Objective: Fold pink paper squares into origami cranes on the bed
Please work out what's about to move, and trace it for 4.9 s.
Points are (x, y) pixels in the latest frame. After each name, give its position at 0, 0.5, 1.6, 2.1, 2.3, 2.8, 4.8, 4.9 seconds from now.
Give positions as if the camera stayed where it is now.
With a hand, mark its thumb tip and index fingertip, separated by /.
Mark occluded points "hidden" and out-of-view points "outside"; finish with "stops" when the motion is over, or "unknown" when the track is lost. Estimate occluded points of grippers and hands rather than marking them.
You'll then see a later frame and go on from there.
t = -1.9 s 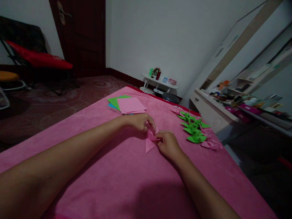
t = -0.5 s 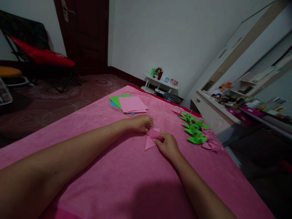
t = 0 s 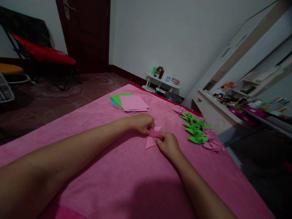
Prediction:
left hand: (149, 134)/(150, 131) (151, 133)/(150, 132) (151, 137)/(148, 135) (153, 134)/(148, 133) (152, 134)/(148, 134) (153, 134)/(149, 133) (151, 135)/(154, 138) (151, 135)/(154, 140)
right hand: (156, 138)/(155, 139) (157, 139)/(156, 139) (160, 141)/(161, 142) (161, 137)/(163, 123) (157, 140)/(157, 139) (158, 136)/(157, 140) (160, 140)/(156, 140) (161, 141)/(154, 140)

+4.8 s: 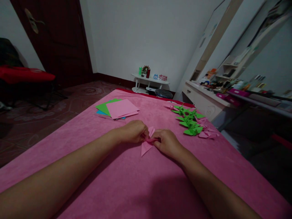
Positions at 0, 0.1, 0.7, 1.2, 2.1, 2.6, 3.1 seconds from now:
left hand: (144, 139)/(148, 141) (144, 139)/(148, 143) (140, 143)/(144, 147) (139, 145)/(143, 146) (148, 141)/(146, 140) (143, 145)/(144, 144) (142, 146)/(141, 144)
right hand: (154, 141)/(150, 143) (155, 142)/(148, 143) (154, 146)/(151, 148) (151, 149)/(145, 148) (154, 140)/(150, 141) (154, 146)/(149, 147) (154, 146)/(151, 148)

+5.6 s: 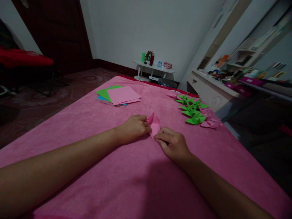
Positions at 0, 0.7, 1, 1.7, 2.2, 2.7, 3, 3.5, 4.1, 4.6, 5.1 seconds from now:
partly folded pink paper crane: (154, 127) (153, 124) (153, 125) (154, 125) (153, 125) (153, 125) (153, 125) (154, 123) (153, 123) (155, 122) (156, 121)
right hand: (157, 138)/(153, 139) (157, 131)/(153, 132) (158, 134)/(153, 134) (158, 137)/(152, 137) (159, 137)/(151, 137) (159, 138)/(152, 138) (159, 140)/(153, 140) (157, 142)/(153, 140) (156, 135)/(155, 138) (158, 130)/(156, 134) (158, 113)/(158, 117)

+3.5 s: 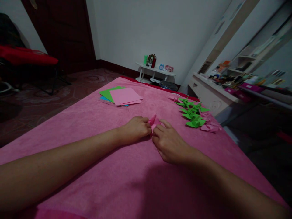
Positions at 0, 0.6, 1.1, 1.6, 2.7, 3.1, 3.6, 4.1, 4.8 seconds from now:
partly folded pink paper crane: (155, 124) (154, 125) (156, 123) (157, 122) (152, 112) (151, 112) (149, 116) (148, 118) (149, 127)
left hand: (150, 135)/(147, 134) (148, 134)/(150, 134) (154, 134)/(150, 132) (156, 124)/(149, 126) (146, 117)/(146, 116) (146, 116)/(147, 116) (145, 115)/(145, 117) (148, 122)/(148, 123) (145, 134)/(142, 134)
right hand: (157, 143)/(154, 141) (156, 137)/(156, 140) (158, 132)/(157, 135) (159, 115)/(159, 119) (165, 115)/(160, 118) (160, 122)/(156, 112) (157, 120)/(152, 106) (150, 126)/(149, 108) (167, 118)/(161, 117)

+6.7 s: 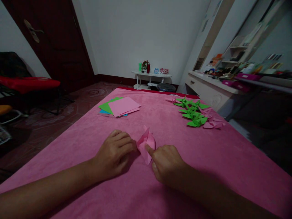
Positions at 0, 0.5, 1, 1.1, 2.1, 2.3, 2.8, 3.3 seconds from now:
left hand: (135, 153)/(139, 153) (139, 145)/(133, 149) (141, 141)/(135, 142) (143, 142)/(137, 141) (136, 140)/(147, 146) (140, 142)/(143, 142) (144, 159)/(148, 157) (142, 158)/(146, 155)

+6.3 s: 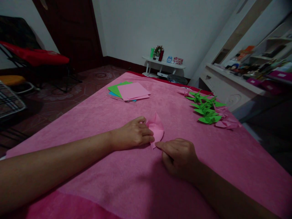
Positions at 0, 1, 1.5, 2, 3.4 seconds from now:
right hand: (166, 153)/(157, 147) (163, 159)/(154, 154) (165, 155)/(155, 149) (164, 156)/(155, 149) (169, 134)/(163, 131)

